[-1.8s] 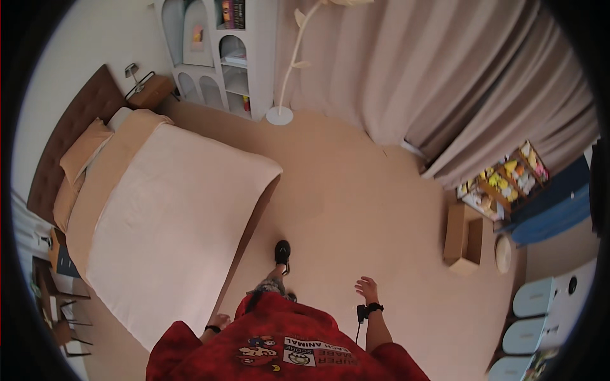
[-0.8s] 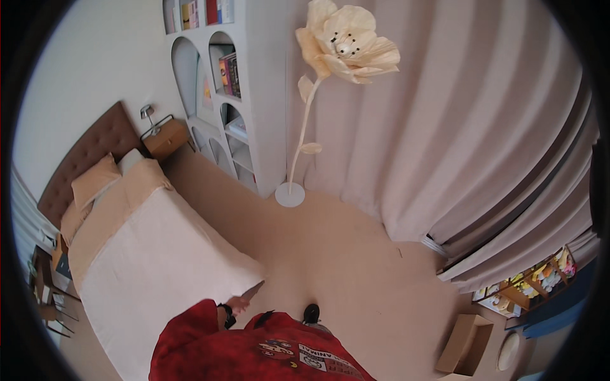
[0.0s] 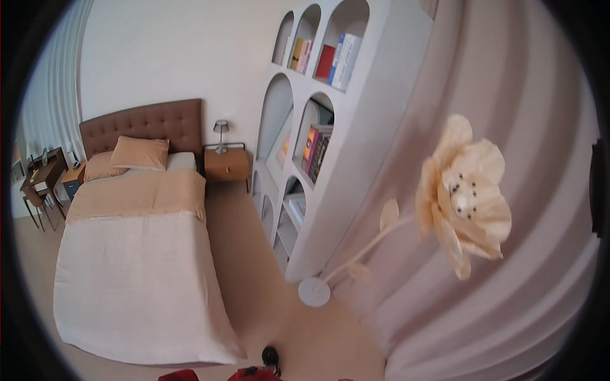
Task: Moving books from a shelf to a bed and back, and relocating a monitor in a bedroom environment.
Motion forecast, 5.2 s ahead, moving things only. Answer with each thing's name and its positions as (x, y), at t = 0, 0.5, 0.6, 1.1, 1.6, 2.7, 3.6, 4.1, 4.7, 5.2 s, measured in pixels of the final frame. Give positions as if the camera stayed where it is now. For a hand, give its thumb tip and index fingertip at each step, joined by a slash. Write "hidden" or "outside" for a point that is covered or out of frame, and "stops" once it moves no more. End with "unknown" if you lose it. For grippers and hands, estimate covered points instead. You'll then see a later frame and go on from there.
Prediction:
set of four orange, purple, navy and black books: (316, 152) (316, 152) (316, 152) (316, 152) (316, 152) (324, 146) (244, 157) (247, 179) (245, 194) (243, 199)
left hand: (229, 361)/(231, 361) (233, 303)/(234, 306) (243, 293)/(245, 295) (269, 230)/(268, 229) (296, 167)/(297, 156) (305, 157)/(305, 147) (252, 175)/(247, 172) (259, 183)/(246, 191) (254, 194)/(247, 205) (252, 197)/(245, 209)
right hand: (334, 380)/(334, 379) (338, 340)/(335, 343) (336, 343)/(334, 346) (306, 260)/(306, 260) (301, 187)/(322, 179) (306, 175)/(317, 170) (262, 174)/(263, 158) (261, 178)/(244, 172) (247, 188)/(233, 190) (245, 191)/(231, 192)

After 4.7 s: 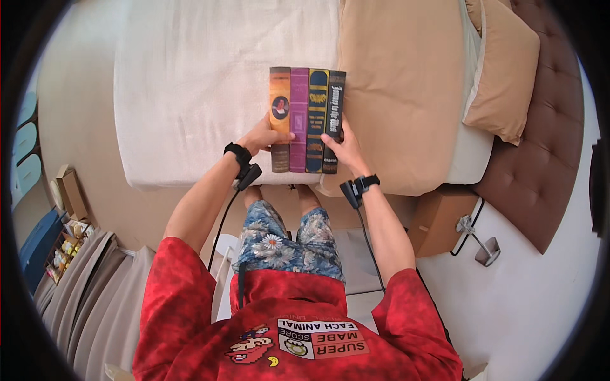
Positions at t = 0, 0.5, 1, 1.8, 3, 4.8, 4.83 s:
set of four orange, purple, navy and black books: (307, 120) (305, 119) (309, 116) (324, 115) stops
left hand: (295, 137)/(287, 118) (294, 134)/(285, 114) (298, 140)/(292, 120) (280, 160)/(270, 139) outside unknown
right hand: (323, 137)/(336, 109) (322, 134)/(336, 107) (322, 141)/(344, 121) (340, 202)/(349, 194) outside unknown

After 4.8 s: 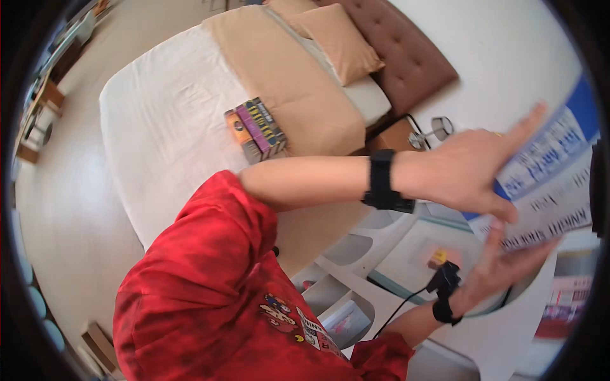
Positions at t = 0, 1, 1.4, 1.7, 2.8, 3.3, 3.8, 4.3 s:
set of three blue and white books: (545, 186) (211, 151) stops
set of three pink, white and purple books: (566, 305) (566, 305) (566, 305) (566, 305) (566, 305) (566, 305) (566, 305) (571, 287)
left hand: (500, 216)/(518, 100) (217, 162)/(200, 154) (220, 166)/(204, 159) (220, 165)/(207, 160) (241, 219)/(241, 217) (433, 239)/(438, 234) (564, 249)/(570, 247) (576, 276)/(575, 282)
right hand: (502, 217)/(556, 222) (215, 161)/(221, 141) (217, 159)/(222, 142) (225, 166)/(235, 150) (314, 278)/(316, 276) (386, 296)/(393, 293) (538, 297)/(555, 312) unknown

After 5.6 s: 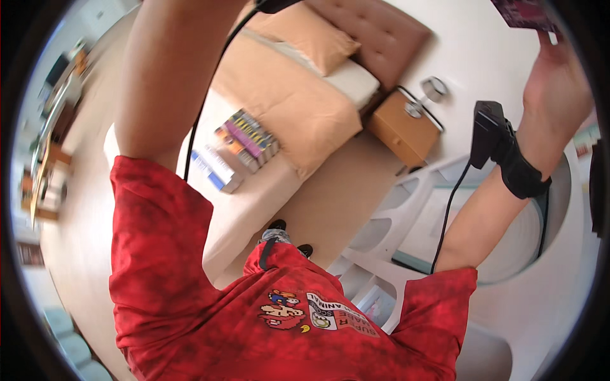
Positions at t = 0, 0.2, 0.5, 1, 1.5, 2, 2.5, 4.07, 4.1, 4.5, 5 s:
set of three pink, white and purple books: (524, 13) (288, 16) (147, 117) (193, 202) (204, 202) (204, 206) (212, 197) stops
left hand: outside (134, 50)/(118, 21) (139, 124)/(115, 111) (194, 207)/(173, 204) (203, 206)/(184, 203) (205, 224)/(190, 227) (218, 253)/(214, 253) (511, 93)/(518, 97) (517, 90)/(524, 96) (557, 90)/(560, 100) unknown

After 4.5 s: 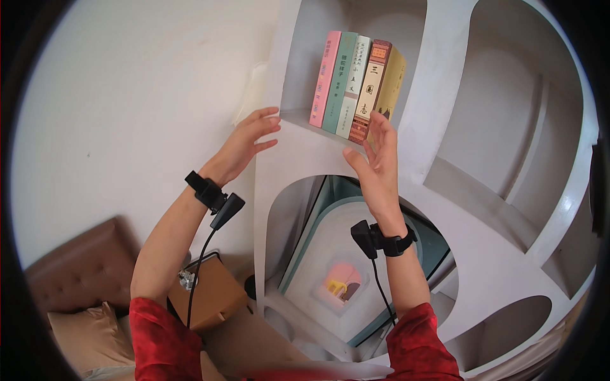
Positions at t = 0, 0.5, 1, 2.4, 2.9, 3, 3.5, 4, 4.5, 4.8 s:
set of four pink, green, white and yellow books: (353, 87) (353, 87) (350, 87) (270, 215) (63, 266) hidden hidden hidden hidden hidden
left hand: (273, 119)/(278, 113) (310, 71)/(313, 76) (338, 76)/(351, 80) (259, 140)/(181, 25) unknown
right hand: (349, 151)/(375, 115) (353, 100)/(384, 84) (362, 99)/(395, 99) (243, 169)/(310, 56) (85, 289)/(65, 177) (60, 308)/(28, 196) unknown

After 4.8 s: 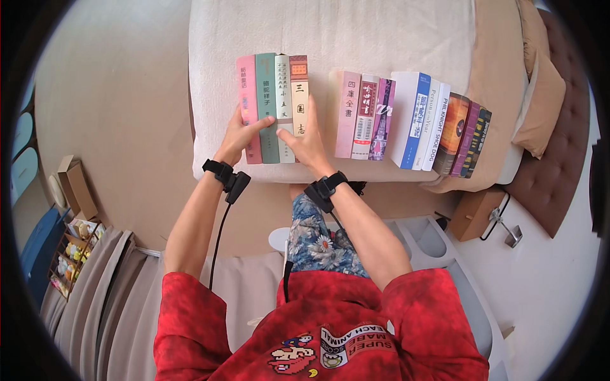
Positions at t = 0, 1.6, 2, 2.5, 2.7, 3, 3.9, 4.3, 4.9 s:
set of four pink, green, white and yellow books: (274, 108) (274, 83) stops
light blue box with cartoon rabbits: hidden (378, 344) (378, 344) (378, 344) (374, 347) (379, 346) (449, 280) (515, 189) (510, 146)
left hand: (271, 119)/(259, 103) (336, 194)/(311, 168) (428, 208)/(417, 184) (442, 202)/(435, 178) (439, 196)/(430, 172) (439, 192)/(430, 170) (403, 160)/(392, 151) (369, 184)/(358, 174) (332, 276)/(322, 268)
right hand: (280, 131)/(310, 95) (396, 252)/(389, 252) (373, 282)/(369, 275) (333, 301)/(336, 292) (334, 299)/(335, 290) (335, 295)/(333, 285) (391, 274)/(384, 270) (481, 185)/(475, 185) (466, 145)/(463, 143)

